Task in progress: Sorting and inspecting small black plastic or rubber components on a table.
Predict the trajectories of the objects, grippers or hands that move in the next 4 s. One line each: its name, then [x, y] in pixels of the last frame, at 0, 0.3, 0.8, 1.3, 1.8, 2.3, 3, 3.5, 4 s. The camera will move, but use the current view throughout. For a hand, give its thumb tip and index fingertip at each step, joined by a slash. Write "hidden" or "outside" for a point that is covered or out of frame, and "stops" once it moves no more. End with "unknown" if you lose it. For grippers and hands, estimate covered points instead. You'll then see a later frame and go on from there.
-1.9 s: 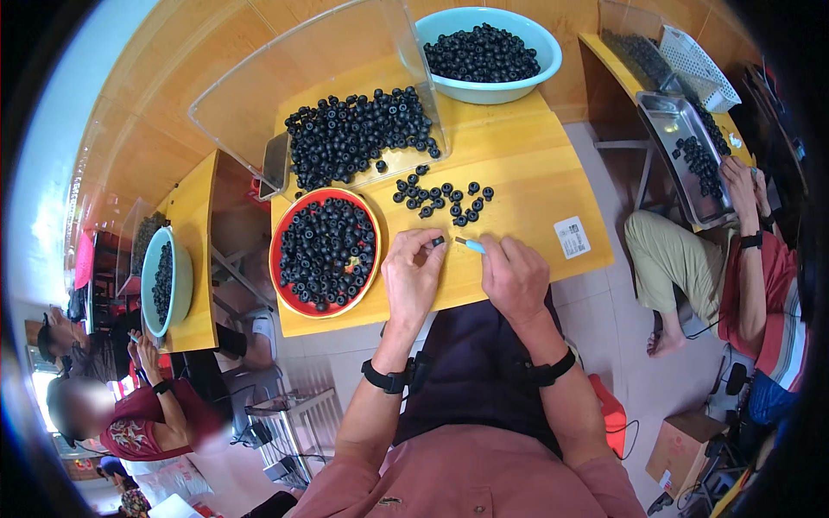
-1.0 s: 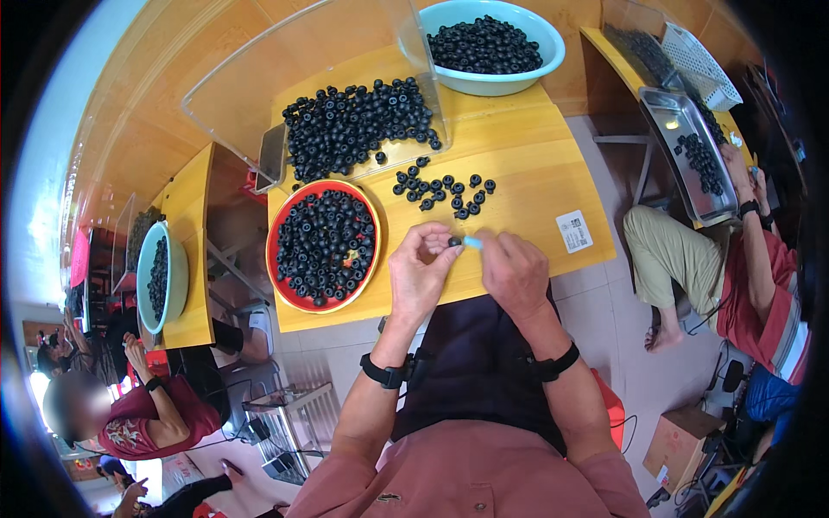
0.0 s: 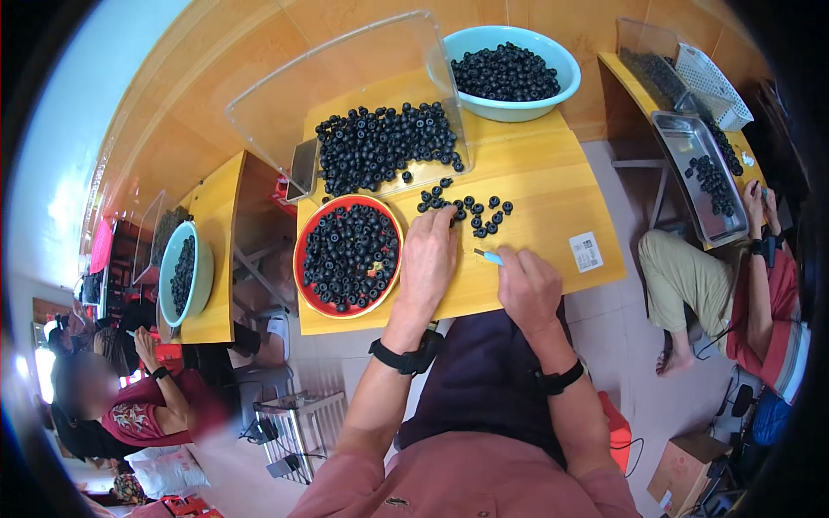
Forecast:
blue-handled trimming knife: [492, 258] [492, 260] [492, 259] [489, 265] [490, 257] [496, 261] [481, 255] [500, 253] [509, 253]
small black wheel: [452, 220] [457, 233] [464, 255] [474, 260] [468, 261] hidden hidden hidden hidden
left hand: [452, 230]/[453, 214] [448, 242]/[449, 232] [467, 260]/[462, 253] [477, 266]/[469, 252] [472, 266]/[460, 248] [350, 279]/[339, 261] outside outside unknown

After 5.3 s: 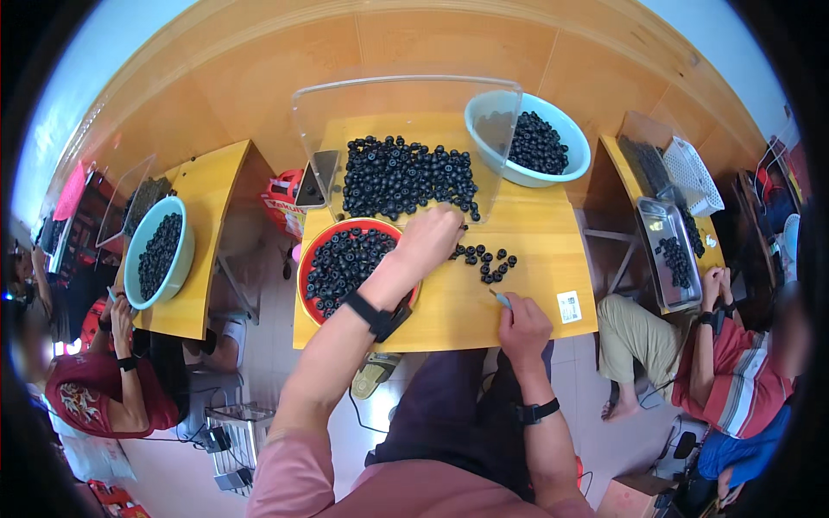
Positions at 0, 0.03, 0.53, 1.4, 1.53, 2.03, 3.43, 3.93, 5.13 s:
blue-handled trimming knife: [503, 299] [502, 299] [490, 303] stops
small black wheel: [464, 228] [464, 228] [469, 232] [475, 294] [478, 293] [480, 298] hidden hidden hidden
small black wheel: [453, 255] [453, 255] [453, 255] [453, 255] [453, 255] [453, 255] hidden [449, 263] [473, 298]
left hand: [457, 234]/[455, 226] [460, 232]/[457, 224] [462, 242]/[463, 231] [470, 300]/[468, 291] [473, 301]/[469, 288] [474, 306]/[471, 285] [442, 261]/[440, 244] [447, 271]/[443, 260] [473, 304]/[468, 286]

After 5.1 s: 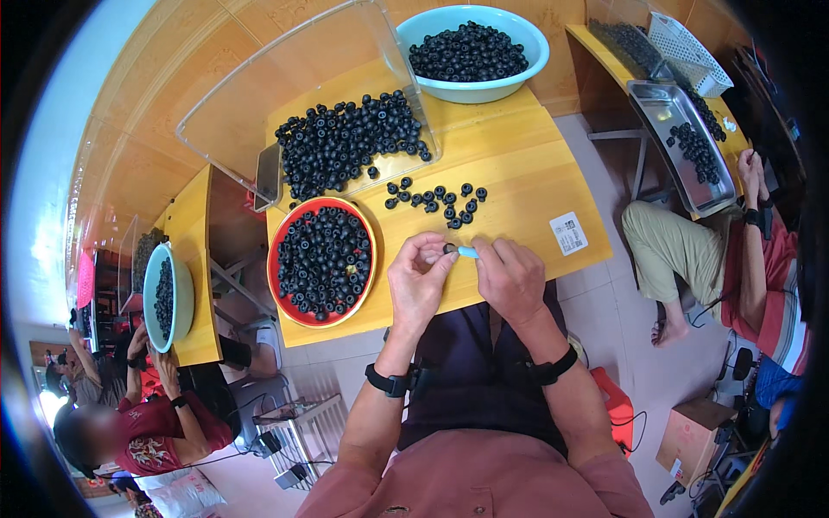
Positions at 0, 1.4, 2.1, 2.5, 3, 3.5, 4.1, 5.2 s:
small black wheel: [391, 203] [403, 216] [447, 250] [450, 251] [442, 250] hidden hidden hidden
small black wheel: [392, 188] [392, 188] [392, 188] [392, 188] [392, 188] [392, 188] [395, 198] [451, 247]
left hand: [453, 255]/[441, 236] [402, 223]/[394, 211] [450, 257]/[442, 236] [453, 259]/[443, 238] [448, 258]/[438, 241] [351, 237]/[344, 219] [388, 209]/[394, 190] [453, 254]/[445, 235]

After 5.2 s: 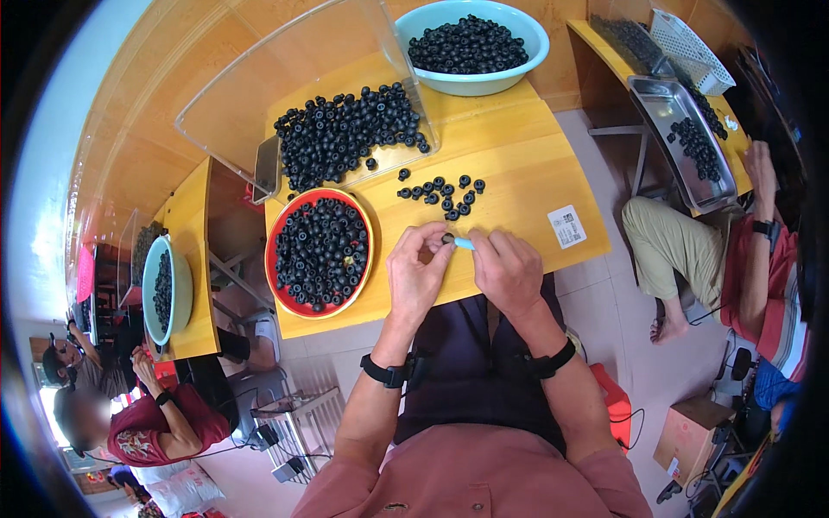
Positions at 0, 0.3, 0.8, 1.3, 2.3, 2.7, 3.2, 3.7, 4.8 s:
small black wheel: [448, 238] [445, 242] [362, 239] hidden hidden hidden hidden hidden hidden
small black wheel: [404, 193] [404, 193] [404, 193] [405, 196] [444, 238] [446, 240] [421, 245] hidden hidden
small black wheel: [404, 174] [404, 174] [404, 174] [404, 174] [404, 174] [404, 174] [404, 174] [404, 174] [441, 239]
left hand: [451, 247]/[442, 226] [449, 248]/[435, 226] [361, 251]/[351, 236] [400, 203]/[403, 181] [446, 244]/[438, 229] [449, 247]/[437, 229] [424, 249]/[418, 238] [383, 200]/[386, 180] [445, 244]/[436, 223]

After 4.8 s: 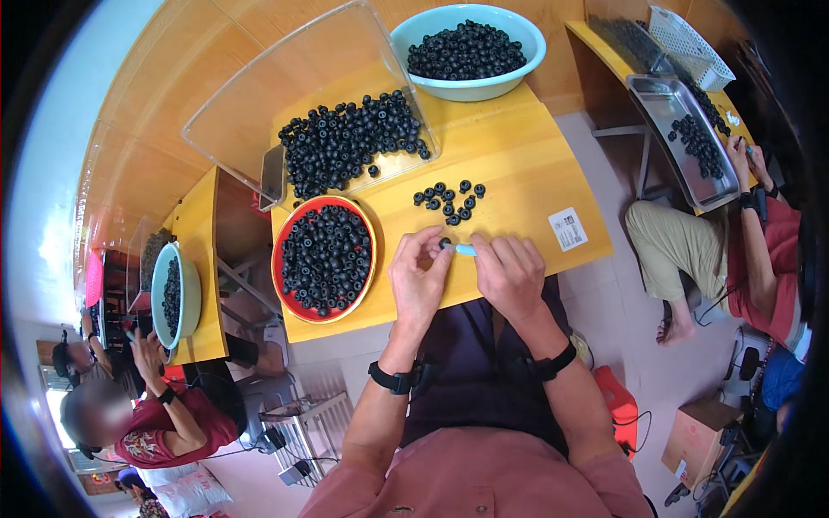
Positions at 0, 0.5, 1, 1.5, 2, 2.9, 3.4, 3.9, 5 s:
blue-handled trimming knife: [465, 249] [465, 250] [466, 242] [471, 242] [470, 241] [479, 240] [495, 234] [504, 224] [473, 245]
small black wheel: [444, 243] [449, 246] [438, 247] [348, 248] hidden hidden hidden hidden hidden
small black wheel: [433, 203] [433, 203] [433, 203] [433, 203] [434, 203] [437, 235] [439, 233] [447, 226] [449, 242]
left hand: [448, 248]/[439, 228] [452, 252]/[443, 232] [445, 252]/[434, 239] [350, 255]/[343, 245] [435, 215]/[433, 200] [449, 238]/[440, 229] [449, 235]/[444, 224] [459, 227]/[453, 217] [457, 247]/[446, 229]
right hand: [482, 249]/[479, 238] [480, 251]/[478, 240] [481, 246]/[478, 235] [486, 245]/[483, 236] [486, 243]/[481, 236] [490, 244]/[486, 232] [499, 242]/[493, 228] [506, 229]/[500, 218] [488, 248]/[484, 237]

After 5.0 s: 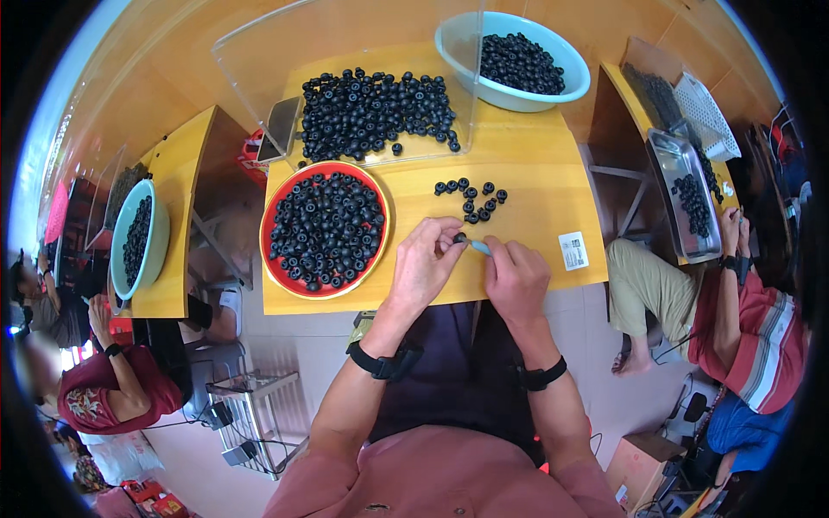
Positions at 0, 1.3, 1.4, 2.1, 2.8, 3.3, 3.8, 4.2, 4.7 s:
small black wheel: [440, 188] [440, 188] [440, 188] [440, 188] [452, 229] [461, 236] [460, 238] [452, 234] hidden
left hand: [462, 245]/[456, 225] [455, 245]/[454, 231] [456, 246]/[455, 234] [417, 199]/[419, 182] [453, 236]/[446, 222] [460, 244]/[457, 222] [460, 245]/[454, 225] [456, 242]/[452, 229] [346, 214]/[339, 190]

